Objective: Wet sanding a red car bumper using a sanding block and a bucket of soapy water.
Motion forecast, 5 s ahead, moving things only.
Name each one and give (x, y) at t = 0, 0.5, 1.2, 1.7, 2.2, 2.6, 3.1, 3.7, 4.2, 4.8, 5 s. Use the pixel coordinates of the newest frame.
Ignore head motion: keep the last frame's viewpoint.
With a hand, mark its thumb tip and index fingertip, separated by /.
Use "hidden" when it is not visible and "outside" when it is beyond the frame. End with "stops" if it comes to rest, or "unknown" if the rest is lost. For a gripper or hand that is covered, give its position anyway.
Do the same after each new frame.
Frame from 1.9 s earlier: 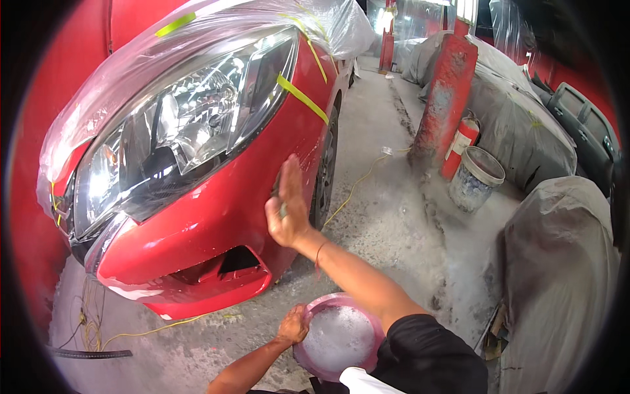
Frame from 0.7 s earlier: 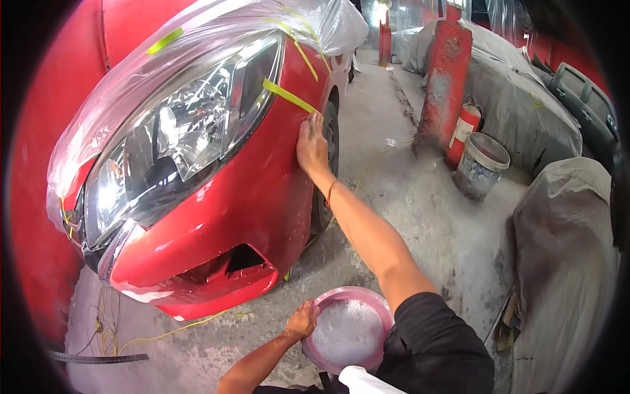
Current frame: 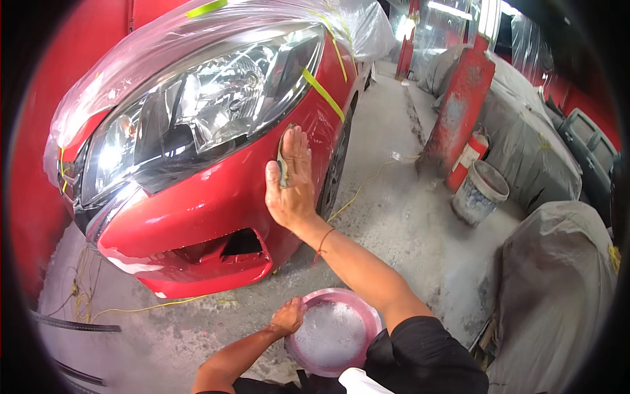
grey and yellow sanding block: (282, 165) (322, 109) (348, 117) (316, 150) (286, 164) (307, 120) (258, 208) (327, 177) (324, 289) (310, 324) (304, 301)
left hand: (306, 306)/(300, 299) (307, 307)/(302, 300) (309, 306)/(304, 297) (308, 306)/(303, 298) (308, 308)/(303, 301) (308, 307)/(303, 300) (305, 307)/(300, 300) (308, 306)/(304, 296) (314, 295)/(317, 283) (317, 336)/(314, 326) (332, 345)/(324, 340)
right hand: (279, 149)/(300, 119) (297, 117)/(312, 96) (338, 114)/(349, 109) (301, 148)/(319, 125) (278, 151)/(301, 115) (292, 118)/(313, 92) (258, 201)/(279, 158) (310, 175)/(329, 162) (334, 279)/(319, 274) (308, 293)/(309, 288) (307, 299)/(304, 291)

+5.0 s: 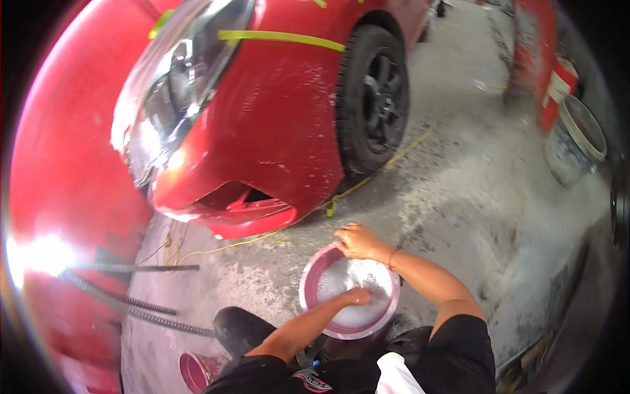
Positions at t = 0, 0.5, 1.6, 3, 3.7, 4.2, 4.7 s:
grey and yellow sanding block: (338, 247) (247, 107) (249, 117) (296, 124) (230, 118) (218, 151) (228, 155)
left hand: (371, 300)/(369, 293) (263, 125)/(266, 94) (275, 113)/(263, 82) (306, 138)/(302, 109) (257, 124)/(230, 102) (238, 149)/(214, 128) (267, 153)/(245, 126)
right hand: (341, 246)/(342, 237) (324, 243)/(329, 237) (307, 275)/(318, 266) (309, 272)/(319, 262) stops

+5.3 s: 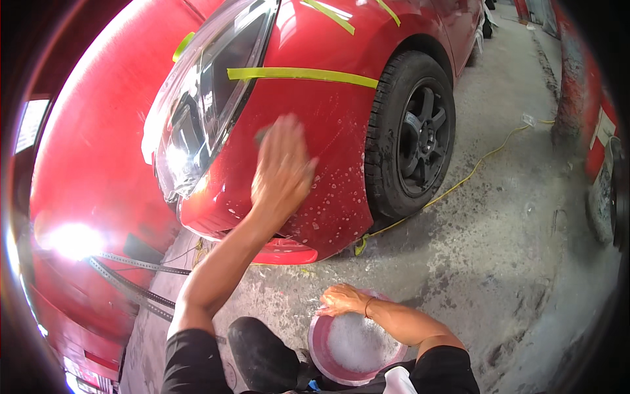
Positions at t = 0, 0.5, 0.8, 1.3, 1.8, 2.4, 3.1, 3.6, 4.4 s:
grey and yellow sanding block: (278, 146) (265, 103) (258, 114) (279, 134) (287, 201) (325, 101) (313, 142) (320, 227) (361, 329)
left hand: (311, 160)/(295, 126) (299, 132)/(282, 95) (282, 142)/(265, 107) (300, 163)/(292, 129) (310, 201)/(304, 169) (348, 136)/(343, 101) (329, 165)/(329, 130) (321, 249)/(320, 230) (351, 299)/(349, 294)
right hand: (318, 314)/(332, 305) (316, 312)/(329, 305) (318, 314)/(330, 306) (319, 314)/(331, 305) (320, 314)/(334, 307) (318, 314)/(331, 305) (319, 313)/(332, 305) (316, 283)/(315, 263) (368, 331)/(362, 324)

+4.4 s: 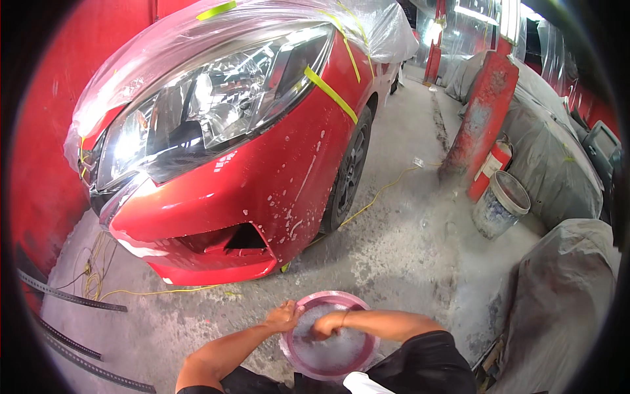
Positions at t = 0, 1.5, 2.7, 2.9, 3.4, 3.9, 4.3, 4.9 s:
grey and yellow sanding block: (317, 335) (361, 132) (300, 160) (290, 163) (324, 111) (331, 104) (250, 182) (323, 119)
right hand: (326, 333)/(314, 330) (332, 133)/(350, 118) (302, 145)/(325, 117) (286, 162)/(305, 125) (296, 126)/(318, 97) (317, 113)/(329, 85) (256, 192)/(243, 155) (303, 132)/(312, 105)

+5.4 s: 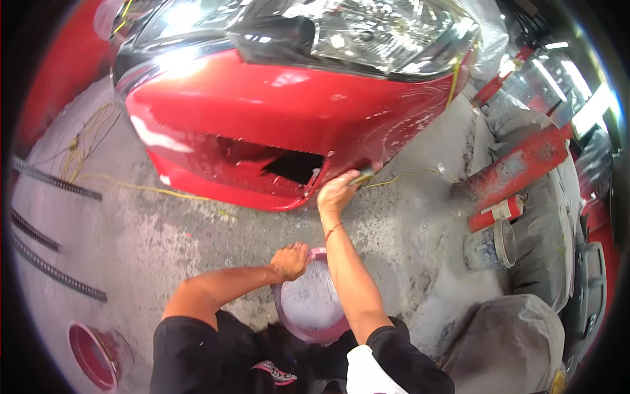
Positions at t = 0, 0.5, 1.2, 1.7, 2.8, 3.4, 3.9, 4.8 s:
grey and yellow sanding block: (361, 175) (366, 175) (352, 241) (320, 278) (259, 191) (181, 211) (218, 197) (171, 184)
left hand: (314, 256)/(304, 252) (314, 259)/(306, 255) (357, 256)/(335, 244) (309, 278)/(302, 280) (271, 181)/(242, 179) (191, 206)/(173, 203) (231, 187)/(209, 180) (195, 182)/(174, 177)
right hand: (353, 171)/(369, 164) (383, 164)/(364, 151) (355, 253)/(354, 246) (327, 273)/(326, 252) (324, 261)/(328, 244) (318, 260)/(325, 241) stops

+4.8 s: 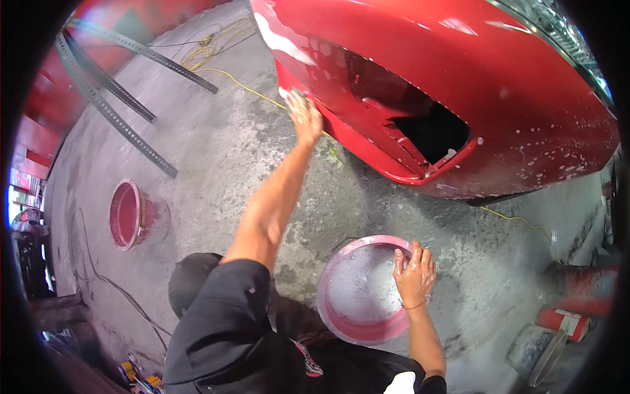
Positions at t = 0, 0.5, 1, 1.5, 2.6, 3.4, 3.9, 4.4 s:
grey and yellow sanding block: (299, 102) (364, 152) (381, 165) (396, 182) (368, 165) (361, 154) (322, 115) (313, 111)
left hand: (325, 111)/(305, 97) (366, 152)/(350, 131) (389, 174)/(376, 145) (407, 198)/(406, 169) (366, 177)/(370, 153) (367, 155)/(350, 131) (341, 116)/(321, 98) (328, 119)/(311, 97)

